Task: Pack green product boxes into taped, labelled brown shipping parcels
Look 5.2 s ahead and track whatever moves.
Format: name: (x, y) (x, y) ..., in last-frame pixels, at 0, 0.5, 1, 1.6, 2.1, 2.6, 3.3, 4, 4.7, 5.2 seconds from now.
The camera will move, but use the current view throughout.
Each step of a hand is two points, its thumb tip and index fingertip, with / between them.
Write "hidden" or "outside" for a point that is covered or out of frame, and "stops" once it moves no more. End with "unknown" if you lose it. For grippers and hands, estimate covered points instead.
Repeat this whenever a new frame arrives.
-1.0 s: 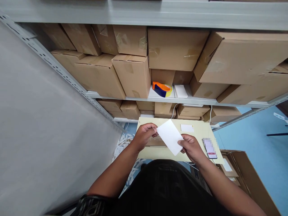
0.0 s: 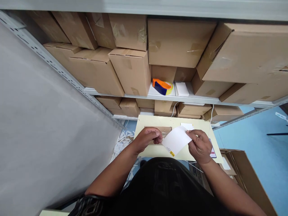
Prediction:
white shipping label: (176, 141) (175, 141) (170, 131) (175, 131) (175, 134) (174, 135) (172, 135) (165, 142) (146, 138) (149, 132)
white label backing paper: hidden hidden hidden hidden hidden hidden hidden (163, 143) (114, 153) hidden
left hand: (160, 133)/(161, 138) (159, 136)/(162, 141) (164, 137)/(163, 140) (164, 142)/(162, 144) (165, 146)/(164, 147) (167, 144)/(165, 145) (165, 141)/(164, 142) (162, 143)/(162, 145) (113, 158)/(113, 160) (113, 144)/(113, 147)
right hand: (189, 137)/(185, 132) (189, 138)/(185, 133) (186, 134)/(174, 134) (177, 138)/(176, 138) (178, 141)/(176, 141) (177, 140)/(176, 140) (174, 138)/(173, 140) (165, 140)/(164, 144) (153, 135)/(153, 136) (159, 137)/(160, 134)

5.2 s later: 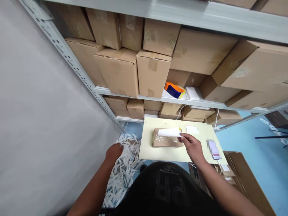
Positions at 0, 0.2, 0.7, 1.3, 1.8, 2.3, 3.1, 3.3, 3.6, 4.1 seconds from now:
white shipping label: (169, 133) (170, 134) (171, 135) (170, 136) (168, 135) (188, 125) outside outside hidden hidden
taped brown shipping parcel: (167, 139) (167, 139) (167, 139) (167, 139) (166, 136) (186, 125) outside outside (285, 191) (285, 190)
left hand: (124, 146)/(123, 149) (149, 136)/(151, 142) (164, 136)/(163, 139) (163, 137)/(164, 132) (157, 136)/(155, 132) (176, 122)/(175, 119) outside/(276, 153) outside/(275, 155) (265, 155)/(256, 154) (215, 144)/(210, 144)
right hand: (181, 137)/(180, 134) (181, 140)/(180, 137) (180, 139)/(177, 137) (177, 140)/(175, 134) (180, 139)/(180, 136) (204, 132)/(199, 132) outside outside outside/(286, 196) (250, 156)/(243, 157)

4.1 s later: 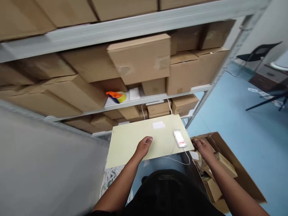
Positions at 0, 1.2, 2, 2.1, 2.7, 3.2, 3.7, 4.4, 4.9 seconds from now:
green product box: hidden outside outside outside outside outside outside (121, 160) (139, 139)
left hand: (151, 139)/(153, 140) outside/(82, 211) outside outside outside outside outside outside (118, 161)/(120, 158)
right hand: (196, 140)/(194, 141) (115, 149)/(118, 149) outside outside outside outside outside (116, 167)/(122, 156) (140, 144)/(141, 135)

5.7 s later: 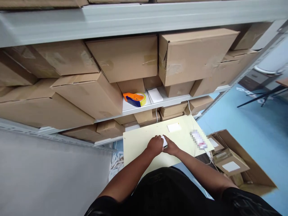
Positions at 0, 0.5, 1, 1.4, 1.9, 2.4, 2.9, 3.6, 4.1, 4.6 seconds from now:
green product box: (164, 142) (163, 143) (163, 143) (163, 143) (164, 143) (163, 143) (165, 142) (162, 148) stops
white bottle: hidden hidden hidden (163, 142) (163, 142) (163, 142) (165, 142) (156, 137) (162, 133) (167, 129)
left hand: (162, 148)/(162, 142) (159, 133)/(160, 129) (162, 143)/(162, 139) (163, 145)/(161, 140) (162, 144)/(163, 139) (158, 146)/(160, 144) (167, 146)/(162, 142) (145, 134)/(143, 124) (163, 130)/(159, 126) (173, 128)/(164, 124)
right hand: (163, 150)/(163, 135) (163, 150)/(164, 139) (163, 147)/(163, 139) (164, 149)/(164, 135) (166, 146)/(164, 134) (169, 150)/(165, 136) (165, 149)/(164, 139) (171, 142)/(166, 135) (169, 141)/(166, 135) (171, 142)/(169, 133)

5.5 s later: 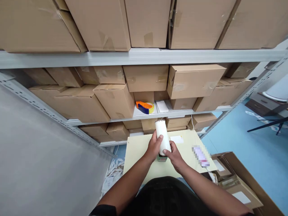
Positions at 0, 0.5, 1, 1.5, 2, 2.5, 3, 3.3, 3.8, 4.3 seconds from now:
green product box: (162, 158) (162, 158) (162, 155) (162, 152) (161, 154) (165, 152) stops
white bottle: (163, 137) (162, 138) (166, 143) (176, 141) (165, 145) (165, 150) (166, 152) hidden hidden hidden
left hand: (163, 136)/(162, 131) (163, 136)/(161, 131) (169, 142)/(166, 134) (161, 144)/(157, 142) (158, 149)/(159, 151) (160, 148)/(160, 149) (160, 151)/(161, 144) (162, 154)/(163, 151) (161, 154)/(163, 153) (163, 158)/(162, 150)
right hand: (164, 150)/(165, 144) (164, 149)/(166, 143) (173, 135)/(170, 130) (177, 131)/(178, 126) (165, 145)/(166, 136) (168, 153)/(168, 143) (168, 155)/(166, 149) (169, 153)/(168, 149) (169, 152)/(169, 154) (166, 155)/(169, 156)

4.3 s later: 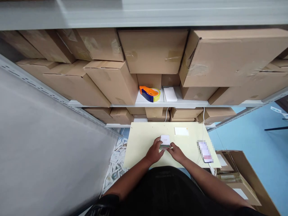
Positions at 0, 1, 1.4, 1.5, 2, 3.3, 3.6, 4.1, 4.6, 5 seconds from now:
green product box: (165, 142) (140, 126) (141, 126) (141, 126) (141, 126) (141, 126) (141, 126) hidden hidden hidden
orange and blue tape dispenser: (150, 94) (150, 94) (146, 95) (147, 94) (165, 146) (186, 165) hidden hidden hidden hidden
left hand: (163, 151)/(163, 142) (139, 130)/(136, 124) (131, 155)/(131, 156) (130, 157)/(131, 158) (131, 162)/(134, 160) outside outside unknown
right hand: (167, 147)/(170, 149) (144, 130)/(144, 125) (148, 100)/(150, 94) (148, 100)/(150, 95) (168, 153)/(168, 151) (168, 176)/(167, 171) outside outside unknown

